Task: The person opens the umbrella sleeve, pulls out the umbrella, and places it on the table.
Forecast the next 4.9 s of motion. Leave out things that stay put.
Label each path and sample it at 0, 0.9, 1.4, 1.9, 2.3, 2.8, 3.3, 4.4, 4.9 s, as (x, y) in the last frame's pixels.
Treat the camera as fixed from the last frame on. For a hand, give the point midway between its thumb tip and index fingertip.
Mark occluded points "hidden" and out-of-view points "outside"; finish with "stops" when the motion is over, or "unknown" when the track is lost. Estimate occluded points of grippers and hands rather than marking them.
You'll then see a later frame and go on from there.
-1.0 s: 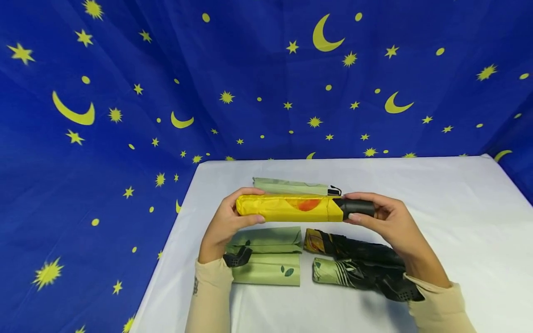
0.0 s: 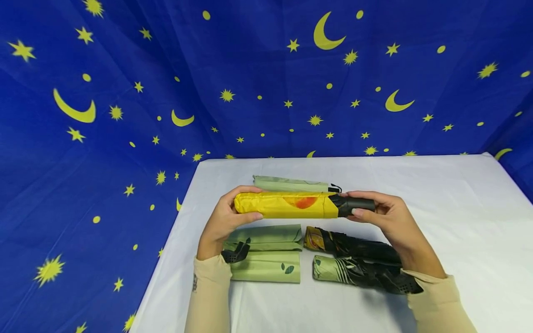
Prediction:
yellow umbrella sleeve: (286, 204) (280, 204) (279, 204) (279, 203) (277, 203) (280, 200) (277, 199) (271, 197) (268, 197)
left hand: (260, 203) (256, 203) (253, 202) (251, 200) (248, 199) (244, 197) (240, 197) (232, 195) (230, 194)
right hand: (349, 204) (354, 203) (358, 201) (364, 200) (369, 200) (376, 198) (380, 198) (386, 195) (388, 196)

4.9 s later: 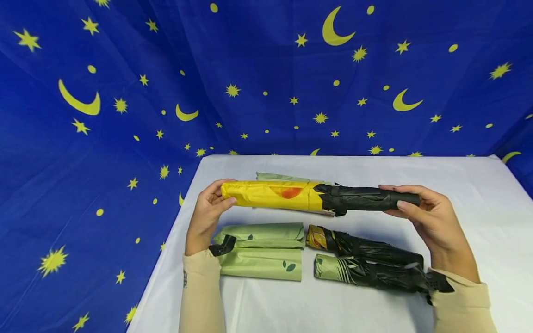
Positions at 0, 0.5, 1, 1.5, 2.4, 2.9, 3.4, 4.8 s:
yellow umbrella sleeve: (272, 194) (269, 194) (267, 194) (266, 194) (252, 191) (254, 202) (251, 213) (273, 215)
black and yellow folded umbrella: (365, 198) (365, 198) (366, 198) (366, 198) (364, 196) (369, 210) (365, 220) (355, 224)
cream umbrella sleeve: (304, 211) (304, 211) (304, 211) (304, 211) (304, 211) (304, 211) (304, 211) (295, 195)
left hand: (233, 191) (232, 191) (229, 190) (226, 192) (212, 189) (218, 195) (226, 205) (257, 195)
right hand: (394, 197) (399, 196) (401, 197) (402, 196) (414, 196) (411, 205) (402, 220) (341, 202)

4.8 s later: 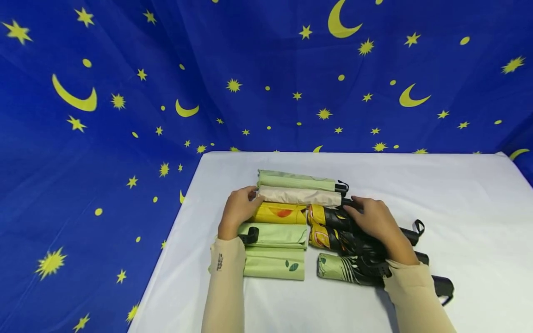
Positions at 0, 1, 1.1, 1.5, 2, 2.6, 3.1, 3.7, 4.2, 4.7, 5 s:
cream umbrella sleeve: (300, 196) (314, 180) (323, 184) (338, 195) (317, 196) (309, 196) (305, 196) (300, 194) (294, 197) (290, 195) (285, 193)
black and pink folded umbrella: (349, 203) (372, 182) (376, 186) (372, 192) (369, 196) (372, 194) stops
left hand: (259, 193) (251, 171) (253, 173) (264, 188) (264, 190) (260, 189) (257, 188) (252, 188) (250, 188) (245, 183) (238, 179)
right hand: (345, 201) (368, 181) (370, 185) (362, 194) (359, 196) (369, 195) (372, 193) (374, 193) (377, 192) (382, 189) (387, 189)

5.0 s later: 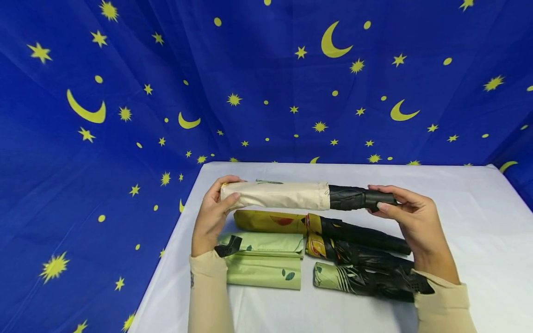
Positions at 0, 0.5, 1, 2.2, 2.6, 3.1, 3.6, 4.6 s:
cream umbrella sleeve: (276, 195) (273, 193) (274, 193) (267, 191) (264, 191) (257, 188) (255, 191) (271, 205)
black and pink folded umbrella: (361, 199) (363, 198) (363, 198) (357, 196) (358, 195) (359, 193) (369, 198) (369, 213)
left hand: (237, 187) (229, 186) (223, 183) (219, 185) (217, 184) (210, 181) (212, 183) (229, 191)
right hand: (378, 197) (384, 195) (388, 194) (401, 193) (405, 193) (410, 192) (416, 193) (404, 211)

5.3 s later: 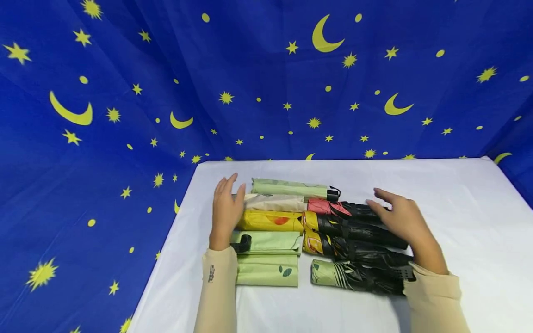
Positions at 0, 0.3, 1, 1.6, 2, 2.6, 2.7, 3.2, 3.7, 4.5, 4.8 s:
light green umbrella sleeve: (289, 189) (289, 189) (294, 182) (291, 181) (285, 192) (279, 196) (279, 196) (272, 193) (267, 192) (262, 191) (258, 190)
black and green folded umbrella: (332, 194) (332, 194) (335, 186) (354, 180) (355, 191) (353, 191) (353, 191) (352, 189) (353, 187) (358, 186) (360, 185)
left hand: (238, 180) (257, 180) (255, 176) (247, 173) (258, 189) (251, 190) (249, 189) (242, 188) (236, 187) (230, 186) (226, 185)
right hand: (370, 196) (344, 198) (336, 188) (354, 177) (349, 190) (348, 191) (350, 190) (358, 187) (369, 183) (384, 182) (389, 181)

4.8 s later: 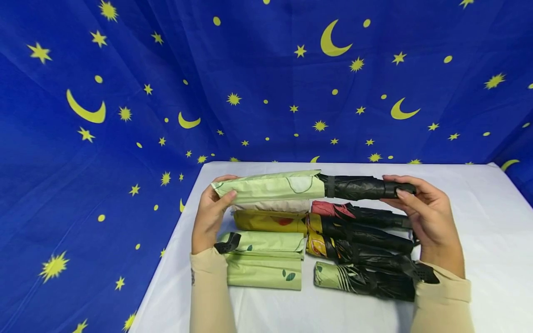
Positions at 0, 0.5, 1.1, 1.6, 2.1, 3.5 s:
left hand: (233, 184) (229, 183) (224, 180) (223, 180) (221, 180) (237, 175)
right hand: (395, 184) (402, 185) (407, 185) (414, 186) (422, 187) (394, 191)

